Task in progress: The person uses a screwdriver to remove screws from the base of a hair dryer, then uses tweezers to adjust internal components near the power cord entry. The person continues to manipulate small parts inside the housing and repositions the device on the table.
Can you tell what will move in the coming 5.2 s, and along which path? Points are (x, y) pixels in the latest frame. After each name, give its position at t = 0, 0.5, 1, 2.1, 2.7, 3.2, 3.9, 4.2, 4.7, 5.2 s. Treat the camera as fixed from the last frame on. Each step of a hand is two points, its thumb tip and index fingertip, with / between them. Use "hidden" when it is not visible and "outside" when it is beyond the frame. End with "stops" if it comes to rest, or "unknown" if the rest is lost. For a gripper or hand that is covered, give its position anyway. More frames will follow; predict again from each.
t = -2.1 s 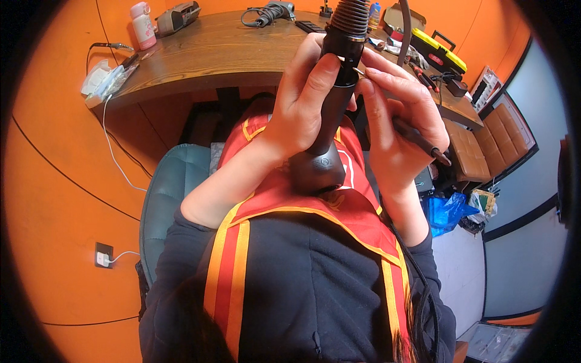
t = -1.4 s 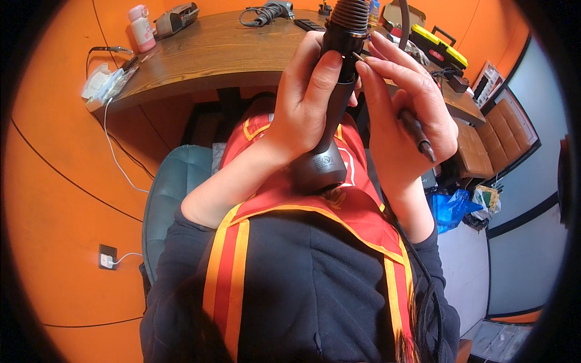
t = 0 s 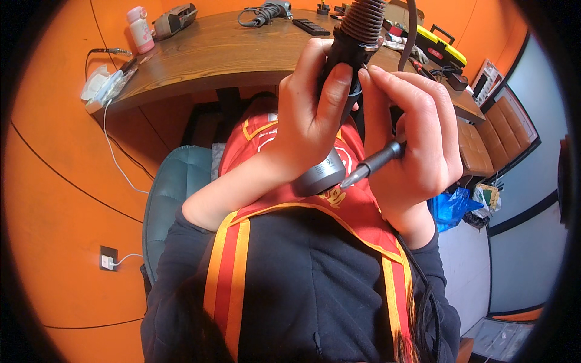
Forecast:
slim dark precision screwdriver: (389, 152) (390, 158) (424, 132) (418, 136) (409, 144) (415, 137) (436, 122) (422, 128) (442, 119) (442, 121)
tiny metal screw: (365, 66) hidden hidden (383, 60) hidden hidden hidden hidden (377, 64) (381, 71)
left hand: (348, 64)/(347, 56) (344, 64)/(347, 45) (372, 45)/(377, 38) (368, 64)/(377, 45) (371, 66)/(367, 48) (378, 73)/(370, 42) (371, 74)/(375, 51) (370, 73)/(367, 48) (373, 76)/(367, 52) (358, 73)/(368, 53)
right hand: (366, 79)/(380, 72) (363, 76)/(371, 64) (379, 68)/(400, 52) (380, 74)/(396, 63) (377, 84)/(388, 65) (380, 82)/(392, 64) (382, 70)/(393, 59) (373, 77)/(386, 61) (382, 79)/(388, 67) (383, 75)/(391, 61)

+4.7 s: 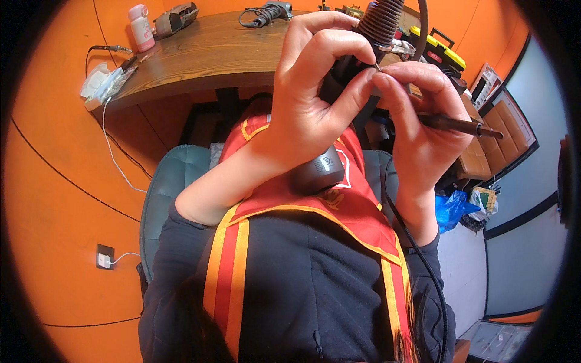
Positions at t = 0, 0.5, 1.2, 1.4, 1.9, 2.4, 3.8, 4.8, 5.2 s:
dark gray hair dryer with black cord: (341, 114) (341, 115) (325, 105) (324, 104) (326, 109) (329, 108) (326, 105) (329, 110) (329, 111)
slim dark precision screwdriver: (440, 122) (440, 124) (460, 97) (498, 131) (430, 136) (425, 135) (426, 147) (427, 147) (433, 144)
tiny metal screw: (378, 67) (381, 73) (359, 59) (362, 62) (364, 67) (362, 64) (367, 72) (367, 73) (370, 80)
left hand: (373, 78)/(368, 55) (358, 75)/(368, 56) (343, 62)/(346, 49) (344, 63)/(347, 50) (353, 74)/(355, 58) (360, 78)/(350, 48) (361, 83)/(313, 33) (354, 83)/(358, 64) (358, 84)/(362, 71)
right hand: (382, 82)/(388, 70) (383, 78)/(391, 64) (468, 100)/(472, 72) (465, 97)/(487, 66) (369, 82)/(406, 74) (366, 75)/(406, 90) (360, 84)/(407, 120) (362, 87)/(406, 111) (372, 107)/(409, 105)

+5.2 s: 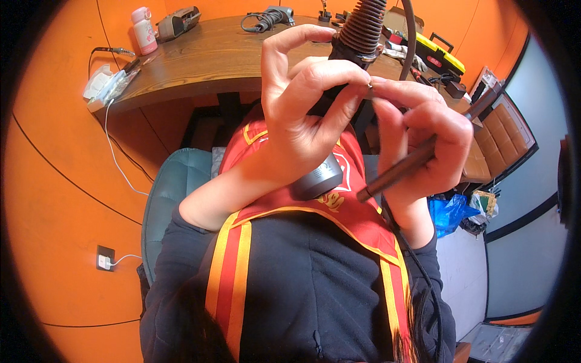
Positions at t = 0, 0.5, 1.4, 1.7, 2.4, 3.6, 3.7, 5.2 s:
dark gray hair dryer with black cord: (330, 116) (328, 116) (328, 115) (327, 113) (322, 112) (316, 117) (316, 118) (323, 114)
slim dark precision screwdriver: (430, 148) (428, 166) (436, 175) (436, 178) (456, 154) (446, 120) (446, 121) (437, 99)
tiny metal screw: (370, 86) (365, 83) (365, 83) (363, 80) (354, 67) (336, 53) (337, 54) hidden
left hand: (358, 91)/(362, 78) (357, 88)/(355, 74) (358, 87)/(356, 73) (357, 85)/(355, 71) (341, 69)/(341, 58) (347, 63)/(304, 14) (346, 63)/(306, 16) (361, 72)/(346, 15)
right hand: (372, 113)/(407, 110) (395, 149)/(426, 121) (390, 145)/(413, 130) (388, 150)/(474, 143) (379, 124)/(421, 85) (479, 177)/(532, 214) (483, 173)/(535, 212) (466, 143)/(490, 132)

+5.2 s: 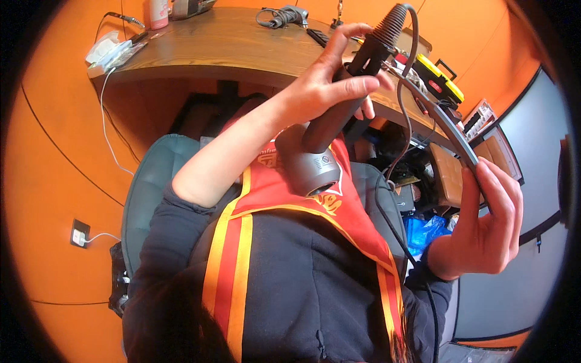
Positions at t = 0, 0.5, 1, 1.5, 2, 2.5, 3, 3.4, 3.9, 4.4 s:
dark gray hair dryer with black cord: (332, 118) (335, 123) (336, 135) (343, 137) (345, 139) (348, 139) (346, 137) (351, 145) stops
slim dark precision screwdriver: (445, 123) (425, 139) (423, 148) (425, 153) (427, 160) (427, 158) (431, 153) (430, 168) stops
left hand: (378, 85)/(373, 29) (389, 106)/(389, 41) (378, 111)/(383, 54) (390, 121)/(396, 64) (384, 127)/(388, 92) (384, 127)/(388, 94) (381, 124)/(383, 92) (389, 134)/(395, 99) stops
right hand: (464, 166)/(488, 159) (427, 163)/(436, 143) (421, 161)/(434, 152) (420, 166)/(429, 150) (432, 171)/(429, 157) (423, 170)/(434, 157) (428, 168)/(438, 155) (430, 181)/(435, 175) (426, 181)/(436, 173) (417, 183)/(429, 162)

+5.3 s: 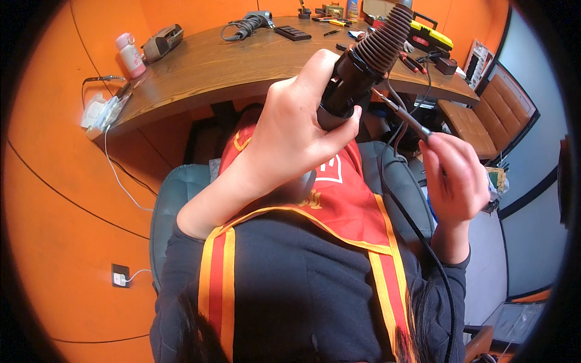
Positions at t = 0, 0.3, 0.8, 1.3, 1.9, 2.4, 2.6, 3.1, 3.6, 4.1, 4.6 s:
dark gray hair dryer with black cord: (318, 134) (317, 131) (322, 131) (325, 137) (327, 134) (327, 130) (332, 132) (337, 131) (335, 133) (329, 125) (330, 132)
slim dark precision screwdriver: (421, 132) (413, 130) (418, 131) (418, 142) (417, 142) (414, 161) (422, 143) (418, 129) (411, 119) (413, 131) (415, 144)
left hand: (355, 112)/(346, 74) (352, 110)/(344, 69) (359, 108)/(350, 70) (361, 115)/(357, 77) (361, 117)/(362, 78) (366, 122)/(372, 80) (368, 118)/(372, 83) (369, 110)/(367, 83) (366, 107)/(358, 84) (359, 100)/(349, 80) (358, 109)/(355, 82)
right hand: (423, 146)/(431, 129) (413, 146)/(414, 128) (415, 141)/(414, 122) (420, 146)/(413, 132) (417, 145)/(409, 127) (416, 156)/(403, 142) (421, 146)/(415, 127) (408, 129)/(415, 110) (404, 115)/(394, 121) (386, 96)/(387, 87) (398, 85)/(382, 108)

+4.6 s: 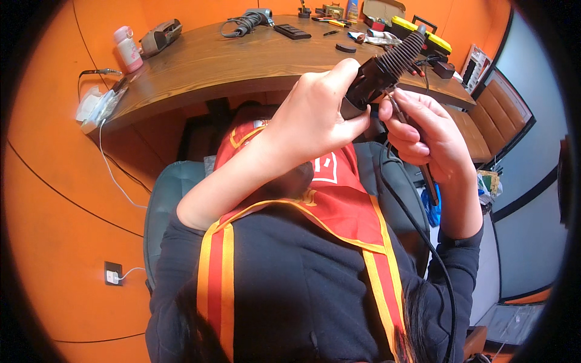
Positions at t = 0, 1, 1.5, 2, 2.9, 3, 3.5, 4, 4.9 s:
dark gray hair dryer with black cord: (330, 132) (308, 116) (340, 92) (350, 54) (346, 38) (350, 41) (354, 41) (359, 39) (366, 39)
slim dark precision screwdriver: (415, 145) (387, 86) hidden hidden hidden hidden hidden hidden hidden
black half-ring plastic cover: hidden hidden hidden hidden (298, 44) (298, 47) (298, 49) (296, 51) (343, 53)
left hand: (359, 110)/(357, 83) (353, 82)/(352, 64) (357, 46)/(353, 49) (356, 19)/(357, 27) (304, 45)/(309, 40) (305, 48)/(309, 43) (304, 50)/(307, 47) (301, 53)/(305, 50) (335, 54)/(338, 54)
right hand: (400, 87)/(384, 110) (355, 73)/(367, 78) (370, 85)/(354, 92) (362, 57)/(339, 78) (343, 31)/(333, 52) (346, 34)/(335, 56) (355, 33)/(337, 52) (357, 30)/(337, 46) (362, 35)/(344, 39)

